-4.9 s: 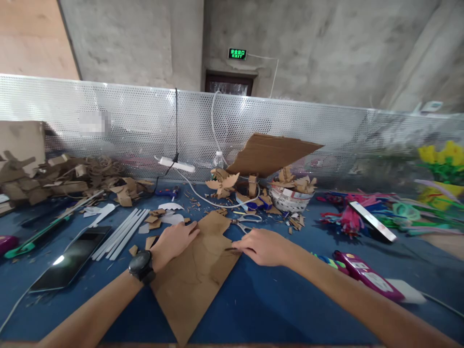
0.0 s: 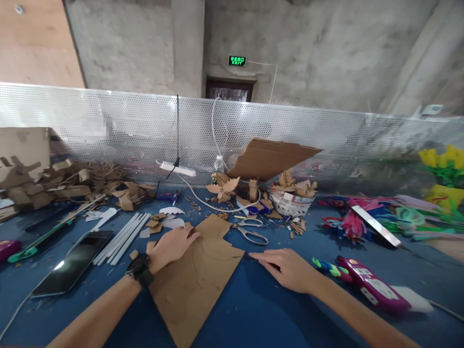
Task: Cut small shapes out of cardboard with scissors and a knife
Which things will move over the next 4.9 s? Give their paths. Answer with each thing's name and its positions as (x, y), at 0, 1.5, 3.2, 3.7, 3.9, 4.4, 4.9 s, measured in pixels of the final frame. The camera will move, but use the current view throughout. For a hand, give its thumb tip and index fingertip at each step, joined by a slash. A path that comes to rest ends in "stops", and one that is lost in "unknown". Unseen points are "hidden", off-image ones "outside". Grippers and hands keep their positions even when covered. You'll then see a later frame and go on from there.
notched brown cardboard sheet: (194, 276) (199, 279) (209, 295) (210, 298) (211, 299) stops
slim metal craft knife: (264, 261) (241, 228) (223, 258) (217, 258) stops
left hand: (196, 231)/(193, 235) (194, 236)/(186, 248) (194, 227)/(187, 232) (199, 231)/(193, 236) (199, 231)/(193, 236) (197, 234)/(196, 235) (196, 235)/(197, 235)
right hand: (262, 258)/(248, 256) (234, 226)/(236, 236) (218, 254)/(208, 253) (212, 255)/(204, 254) (212, 255)/(204, 256) (214, 258)/(206, 257) (218, 261)/(211, 259)

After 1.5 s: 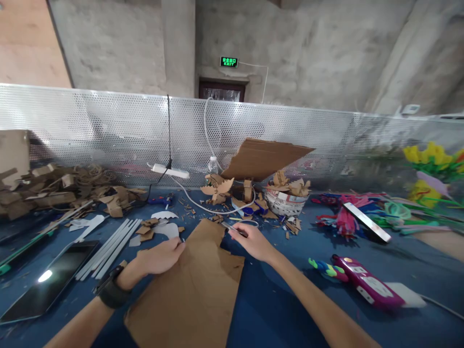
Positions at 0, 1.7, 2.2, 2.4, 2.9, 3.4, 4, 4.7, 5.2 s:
notched brown cardboard sheet: (193, 288) (204, 303) (206, 307) (207, 308) (207, 309) (209, 310) stops
slim metal craft knife: (236, 230) (218, 264) (212, 264) (212, 264) (211, 264) (209, 264) (214, 267) (218, 268) (225, 262)
left hand: (187, 241)/(179, 255) (187, 232)/(180, 237) (192, 235)/(187, 241) stops
right hand: (228, 229)/(231, 239) (213, 259)/(203, 259) (206, 261)/(198, 260) (206, 261)/(198, 262) (209, 264)/(200, 263) (213, 267)/(205, 265) (219, 271)/(211, 271) (225, 270)/(219, 271) (222, 260)/(212, 263)

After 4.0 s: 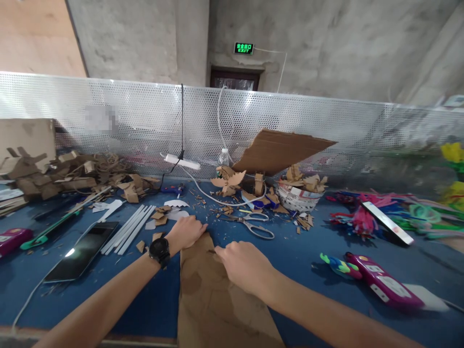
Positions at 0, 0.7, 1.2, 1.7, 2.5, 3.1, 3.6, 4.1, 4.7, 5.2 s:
notched brown cardboard sheet: (220, 295) (220, 294) (220, 293) (219, 289) (205, 290) stops
slim metal craft knife: (225, 254) (229, 256) (236, 251) (232, 248) (234, 249) (235, 251) (236, 252) stops
left hand: (201, 227)/(201, 228) (202, 226)/(199, 228) (202, 227)/(201, 228) (203, 212)/(197, 223) (203, 220)/(198, 224) (211, 224)/(201, 223) (210, 223)/(201, 223) (212, 224)/(201, 223) stops
right hand: (230, 259)/(222, 258) (235, 258)/(230, 258) (233, 248)/(223, 250) (229, 246)/(224, 248) (232, 246)/(228, 248) (232, 247)/(227, 251) (233, 250)/(234, 256) (237, 248)/(232, 251) (236, 251)/(236, 256) (237, 251)/(234, 256)

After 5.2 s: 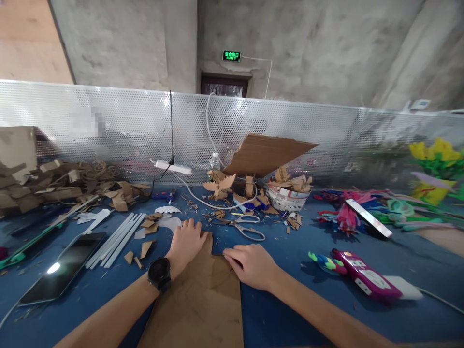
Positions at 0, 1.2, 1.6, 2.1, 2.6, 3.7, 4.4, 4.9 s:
notched brown cardboard sheet: (199, 299) (203, 293) (203, 292) (201, 293) (204, 291) (201, 289) (202, 283) (189, 286)
slim metal craft knife: (229, 258) (217, 246) (217, 246) (214, 245) (215, 246) (235, 250) (242, 245) (243, 233)
left hand: (204, 232)/(199, 229) (194, 225)/(197, 230) (197, 226)/(196, 229) (197, 226)/(197, 229) (195, 225)/(197, 228) (191, 220)/(185, 229) (207, 238)/(193, 240) unknown
right hand: (228, 255)/(226, 260) (214, 244)/(212, 248) (214, 244)/(215, 247) (215, 245)/(216, 248) (218, 246)/(216, 248) (234, 248)/(227, 248) (244, 245)/(235, 240) (248, 235)/(244, 240)

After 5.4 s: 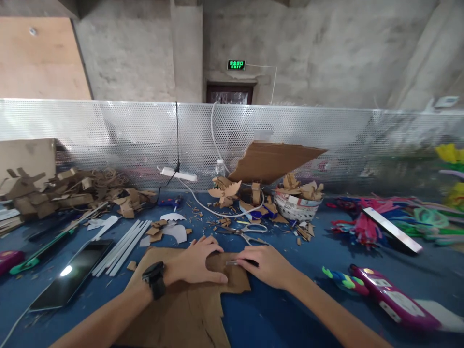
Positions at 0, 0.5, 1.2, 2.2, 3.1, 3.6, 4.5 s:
slim metal craft knife: (245, 263) (245, 262) (242, 266) (245, 264) (250, 263) (256, 265) (271, 269)
left hand: (229, 283)/(224, 255) (235, 304)/(233, 258) stops
right hand: (239, 258)/(235, 263) (237, 259)/(236, 265) (241, 263)/(239, 266) (243, 262)/(244, 264) (248, 262)/(249, 265) (253, 261)/(252, 265) (266, 264)/(258, 265)

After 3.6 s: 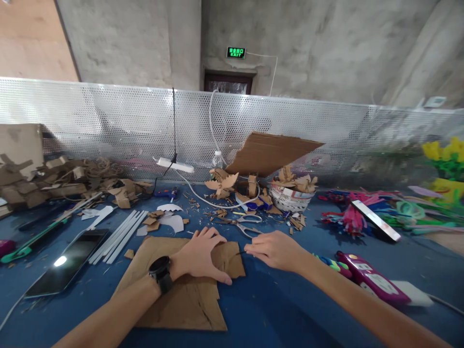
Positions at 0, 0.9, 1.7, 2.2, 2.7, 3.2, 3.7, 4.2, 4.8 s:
notched brown cardboard sheet: (175, 285) (175, 287) (176, 286) (175, 285) (177, 286) (175, 280) (171, 232) (168, 232) (191, 226)
slim metal craft knife: (252, 252) (266, 256) (257, 257) (257, 259) (262, 261) (274, 254) (281, 255) stops
metal scissors with pale handles: (240, 226) (240, 226) (240, 226) (240, 226) (240, 226) (240, 226) (244, 224) (242, 203) (255, 211)
left hand: (231, 286)/(229, 244) (232, 286)/(230, 244) (233, 286)/(229, 244) (232, 285)/(228, 244) (230, 287)/(229, 244) (226, 280)/(221, 240) (209, 242)/(216, 206) (206, 239)/(211, 204) (209, 241)/(220, 229)
right hand: (249, 249)/(247, 253) (261, 251)/(252, 252) (247, 252)/(245, 256) (250, 254)/(246, 258) (257, 257)/(255, 261) (262, 246)/(256, 246) (246, 226)/(248, 224) (240, 207)/(240, 215) (237, 216)/(238, 223)

